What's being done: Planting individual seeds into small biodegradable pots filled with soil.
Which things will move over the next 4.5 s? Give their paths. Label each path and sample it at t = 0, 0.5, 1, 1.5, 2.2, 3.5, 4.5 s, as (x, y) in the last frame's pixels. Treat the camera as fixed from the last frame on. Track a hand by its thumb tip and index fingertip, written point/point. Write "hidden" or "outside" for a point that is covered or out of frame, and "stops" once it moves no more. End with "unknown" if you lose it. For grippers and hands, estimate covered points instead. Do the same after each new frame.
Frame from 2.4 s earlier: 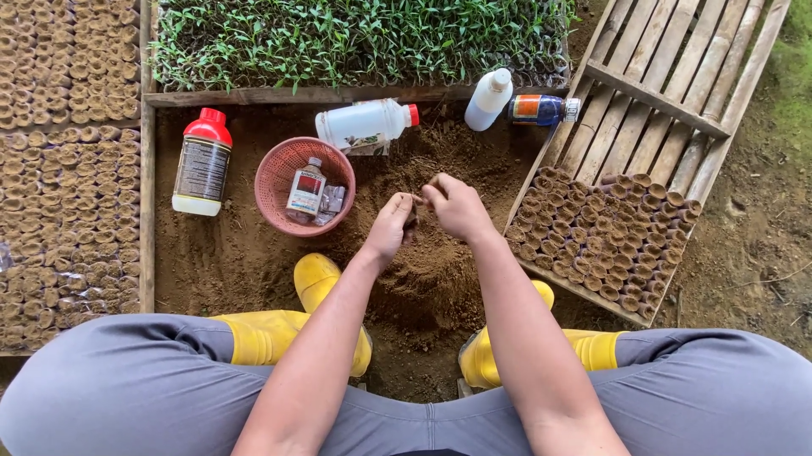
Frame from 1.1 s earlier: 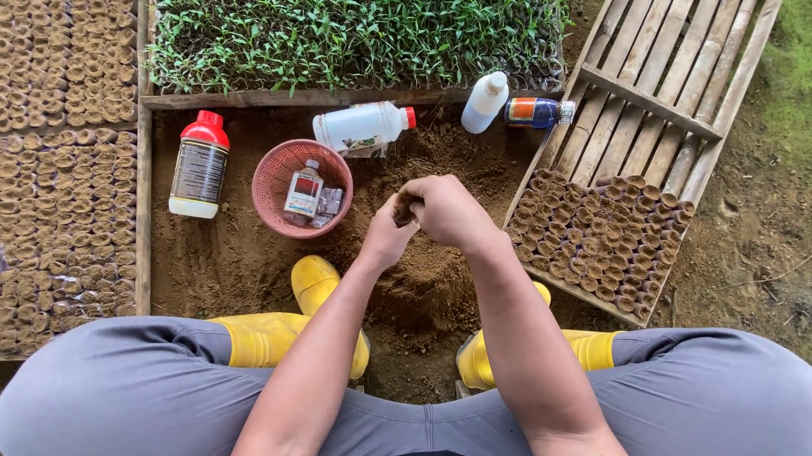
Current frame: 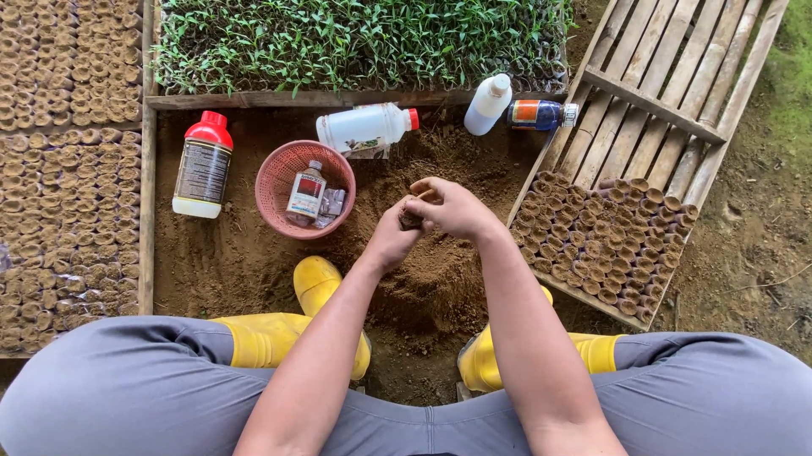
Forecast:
small soil-filled seedling pot: (411, 218) (415, 218) (415, 214) (417, 213) (416, 212) (416, 213) (432, 207)
left hand: (436, 228)/(436, 214) (437, 230)/(428, 202) (428, 222)/(428, 203) (426, 221)/(426, 202) (425, 219)/(426, 206) (427, 215)/(426, 204) (444, 217)/(437, 197)
right hand: (405, 206)/(408, 189) (408, 216)/(410, 189) (413, 205)/(417, 184) (411, 201)/(412, 185) (412, 210)/(414, 184) (412, 206)/(414, 184) (441, 176)/(423, 164)

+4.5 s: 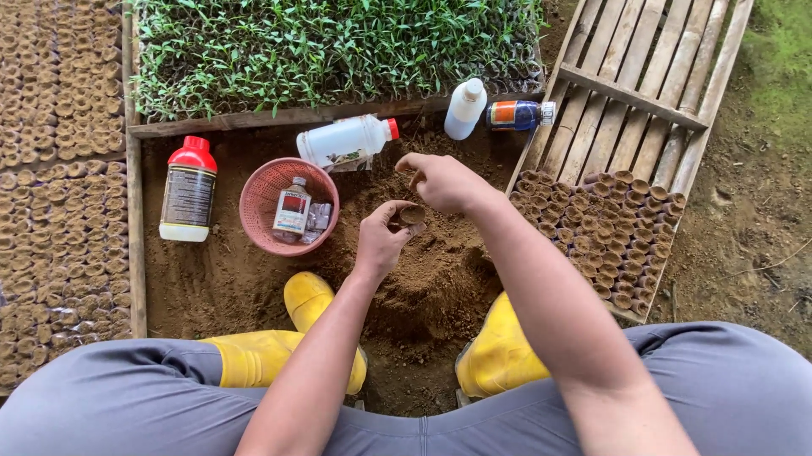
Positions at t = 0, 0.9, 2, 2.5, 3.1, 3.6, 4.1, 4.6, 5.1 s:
small soil-filled seedling pot: (411, 215) (539, 173) (612, 159) (604, 172) (603, 174) (610, 172) stops
left hand: (424, 225)/(415, 205) (555, 180)/(553, 158) (605, 164)/(605, 141) (605, 175)/(607, 159) (613, 179)/(610, 164) (618, 173)/(613, 156) (572, 157)/(574, 159) (430, 173)/(439, 165) (361, 182)/(374, 183)
right hand: (415, 184)/(398, 174) (571, 160)/(559, 138) (633, 151)/(625, 134) (623, 164)/(616, 155) (618, 167)/(615, 159) (627, 154)/(623, 154) (592, 135)/(578, 137) (410, 153)/(396, 158) (352, 200)/(343, 177)

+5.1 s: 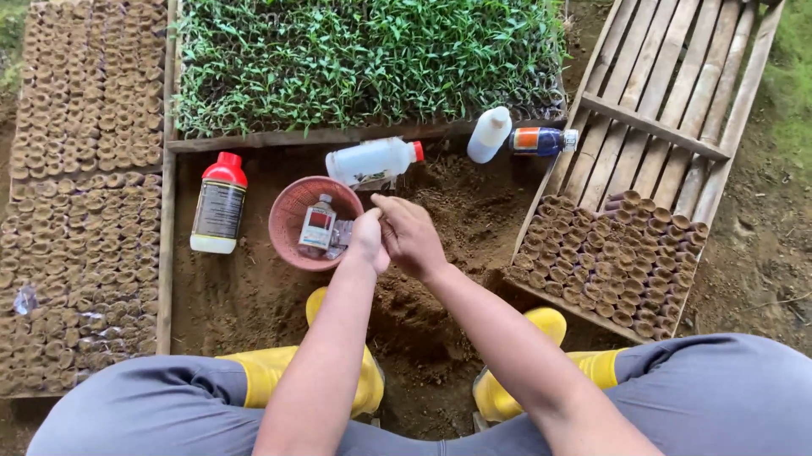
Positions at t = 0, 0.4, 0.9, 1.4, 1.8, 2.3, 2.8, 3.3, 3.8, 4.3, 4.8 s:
small translucent seedling bag pot: hidden hidden hidden hidden hidden hidden (370, 216) (402, 253) (415, 242) (411, 234) (411, 235)
left hand: (387, 203)/(399, 203) (333, 219)/(333, 213) (348, 234)/(340, 230) (343, 228)/(341, 230) (342, 224)/(343, 223) (341, 219)/(340, 220) (367, 214)/(367, 215) (405, 242)/(406, 245) (413, 241)/(413, 235) (399, 220)/(401, 222) (404, 231)/(409, 221)
right hand: (380, 221)/(372, 198) (392, 242)/(392, 240) (395, 246)/(393, 245) (395, 245)/(394, 244) (382, 241)/(379, 239) (382, 241)/(380, 239) (370, 229)/(368, 207) (406, 255)/(405, 256) (417, 252)/(418, 249) (416, 245)/(418, 240) (413, 249)/(414, 242)

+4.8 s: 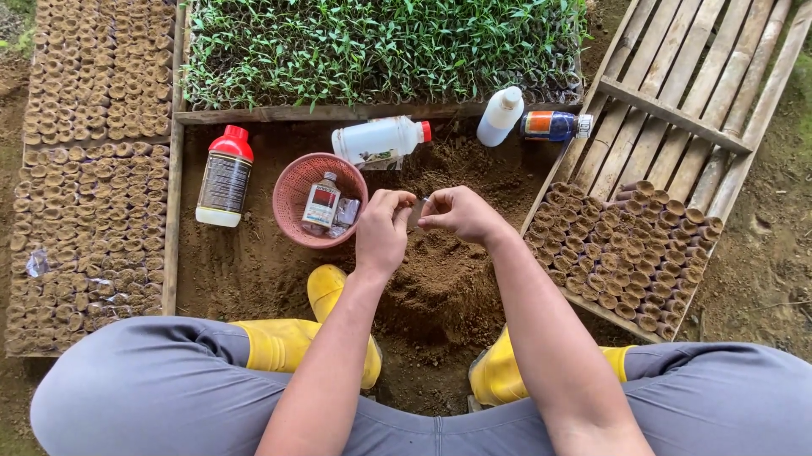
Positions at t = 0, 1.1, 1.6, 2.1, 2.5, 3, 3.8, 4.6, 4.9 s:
small translucent seedling bag pot: (415, 214) (416, 208) (417, 205) (411, 224) (411, 221) (416, 222) (414, 235) stops
left hand: (408, 209)/(414, 200) (412, 216)/(411, 202) (417, 213)/(416, 206) (404, 220)/(406, 220) (402, 219)/(406, 219) (409, 226)/(412, 223) (414, 243)/(412, 242) (416, 262)/(416, 236) (416, 264)/(419, 236)
right hand: (417, 228)/(418, 221) (418, 212)/(414, 211) (417, 214)/(412, 209) (438, 243)/(444, 227) (437, 261)/(436, 249) (429, 241)/(428, 235) (436, 238)/(432, 235) (430, 241)/(427, 239) (424, 229)/(427, 234)

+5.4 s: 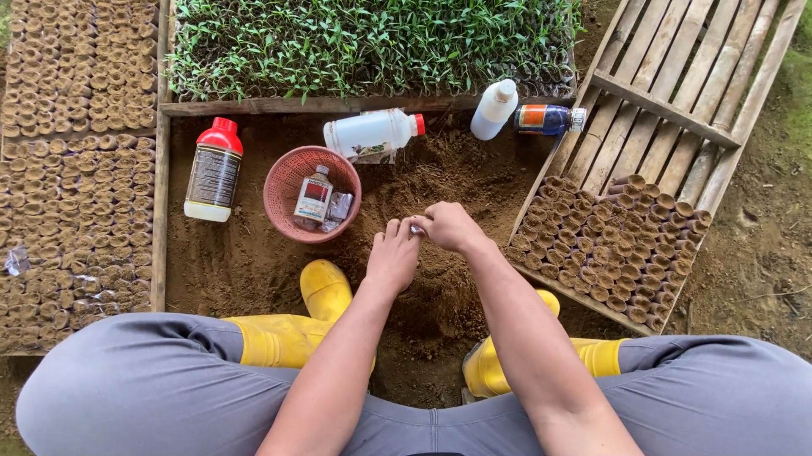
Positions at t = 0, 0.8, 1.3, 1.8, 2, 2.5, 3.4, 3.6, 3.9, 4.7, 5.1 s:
left hand: (412, 257)/(419, 234) (418, 265)/(420, 232) (434, 257)/(433, 240) (380, 202)/(415, 206) (374, 202)/(416, 207) (381, 199)/(423, 210) (416, 213)/(416, 208) (417, 224)/(418, 209) (416, 211)/(420, 208) (417, 218)/(418, 212) (412, 210)/(417, 215)
right hand: (411, 222)/(422, 236) (421, 223)/(411, 221) (428, 226)/(419, 220) (406, 228)/(404, 218) (405, 223)/(409, 220) (412, 226)/(421, 218) (409, 272)/(424, 248) (418, 275)/(427, 264) (420, 256)/(421, 252) (424, 224)/(418, 221) (420, 227)/(413, 227)

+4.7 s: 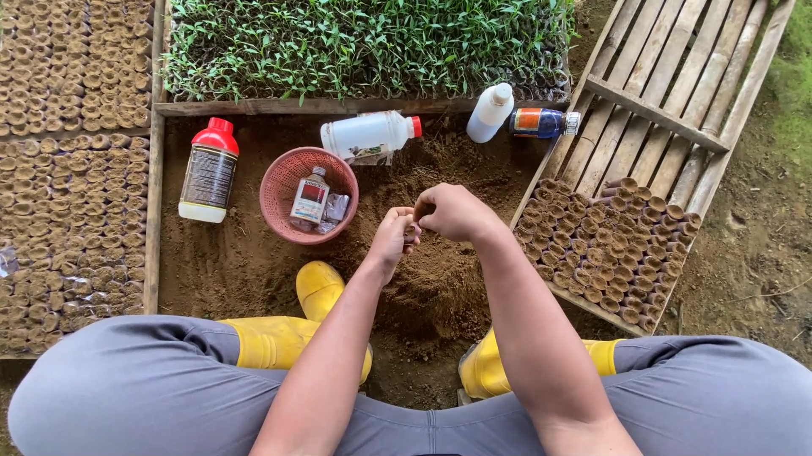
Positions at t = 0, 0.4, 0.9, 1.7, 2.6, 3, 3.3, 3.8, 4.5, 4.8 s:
left hand: (413, 219)/(414, 213) (409, 212)/(414, 216) (392, 200)/(417, 215) (390, 197)/(423, 214) (444, 255)/(435, 207) (432, 238)/(433, 216) (437, 233)/(437, 216) (426, 223)/(419, 206) (425, 222)/(419, 209) (425, 231)/(420, 208)
right hand: (421, 225)/(415, 222) (417, 228)/(410, 228) (415, 228)/(408, 229) (412, 228)/(420, 218) (419, 231)/(430, 212) (420, 220)/(426, 215) (410, 220)/(426, 212) (437, 239)/(428, 222) (416, 258)/(417, 253) (433, 229)/(430, 222)

